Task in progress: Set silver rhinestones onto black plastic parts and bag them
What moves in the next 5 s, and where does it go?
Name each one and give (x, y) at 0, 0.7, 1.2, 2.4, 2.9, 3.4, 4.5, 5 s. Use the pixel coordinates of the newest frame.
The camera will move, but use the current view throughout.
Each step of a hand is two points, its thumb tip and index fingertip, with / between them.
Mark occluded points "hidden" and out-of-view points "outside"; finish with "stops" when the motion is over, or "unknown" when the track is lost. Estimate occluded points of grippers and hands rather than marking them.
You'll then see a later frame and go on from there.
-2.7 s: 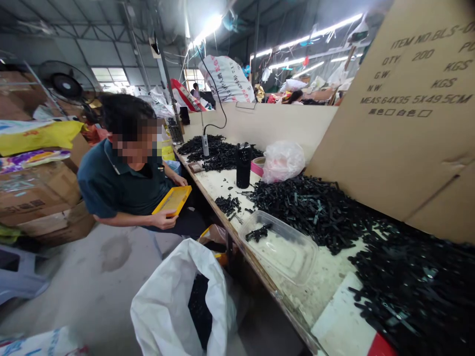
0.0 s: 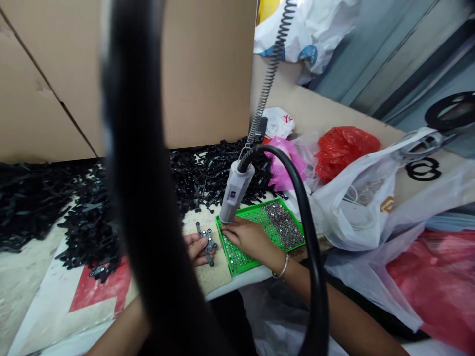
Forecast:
right hand: (225, 232)/(222, 229) (235, 241)/(224, 237) (232, 240)/(223, 234) (234, 233)/(223, 229) (232, 236)/(221, 232) (227, 233)/(224, 228) (232, 235)/(222, 232) (232, 240)/(227, 238)

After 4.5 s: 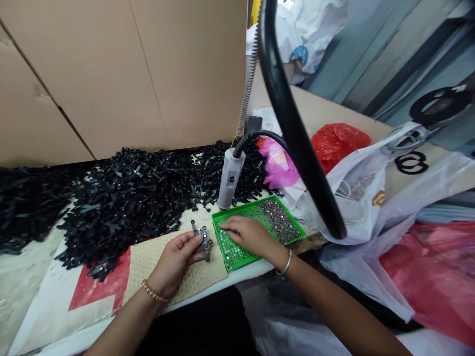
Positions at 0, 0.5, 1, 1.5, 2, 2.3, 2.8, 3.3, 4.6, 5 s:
right hand: (228, 233)/(219, 230) (228, 238)/(223, 236) (229, 238)/(220, 234) (233, 232)/(219, 226) (230, 234)/(218, 227) (227, 234)/(219, 229) (234, 225)/(226, 220) (232, 229)/(220, 222) (233, 235)/(219, 230) unknown

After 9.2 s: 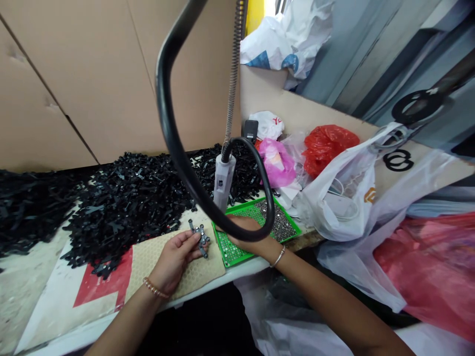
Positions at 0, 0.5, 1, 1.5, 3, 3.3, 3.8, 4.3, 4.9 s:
black plastic part with arms: (202, 238) (202, 238) (202, 239) (202, 239) (208, 235) (210, 230) (212, 233) (204, 235) (207, 233)
left hand: (203, 236)/(203, 237) (204, 236)/(202, 237) (204, 236)/(202, 238) (203, 236)/(203, 237) (206, 232)/(207, 234) (209, 231)/(210, 231) (212, 229)/(212, 233) (205, 231)/(206, 235) (207, 232)/(207, 231)
right hand: (227, 233)/(217, 229) (229, 230)/(216, 227) (224, 229)/(217, 224) (217, 228)/(219, 229) (233, 266)/(236, 261) (233, 267)/(238, 262) (234, 269)/(235, 261) (223, 271)/(231, 268) (226, 270)/(234, 266)

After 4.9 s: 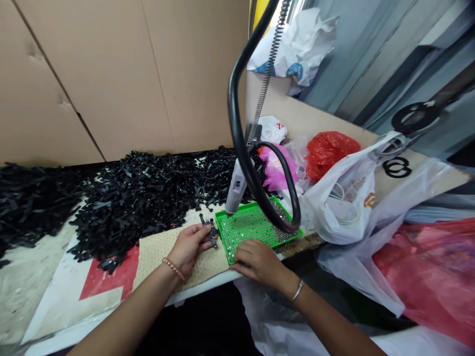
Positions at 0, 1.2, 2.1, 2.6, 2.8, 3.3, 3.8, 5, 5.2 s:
right hand: (229, 268)/(237, 264) (221, 227)/(220, 228) (221, 226)/(220, 225) (230, 230)/(220, 226) (235, 234)/(221, 227) (238, 237)/(226, 228) (253, 230)/(247, 220) (266, 237)/(255, 230) (261, 257)/(252, 242)

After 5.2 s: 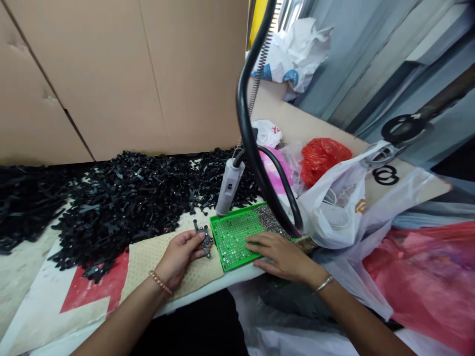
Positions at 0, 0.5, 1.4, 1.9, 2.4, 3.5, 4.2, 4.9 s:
grey corded electric screwdriver: (230, 187) (230, 187) (230, 187) (222, 178) (226, 187) (219, 190) (216, 191) (216, 195)
right hand: (256, 262)/(247, 247) (262, 236)/(257, 231) (264, 234)/(261, 229) (208, 194)/(214, 176) (215, 191)/(217, 189) (207, 198)/(207, 197) (204, 200)/(207, 201) (209, 197)/(210, 194)

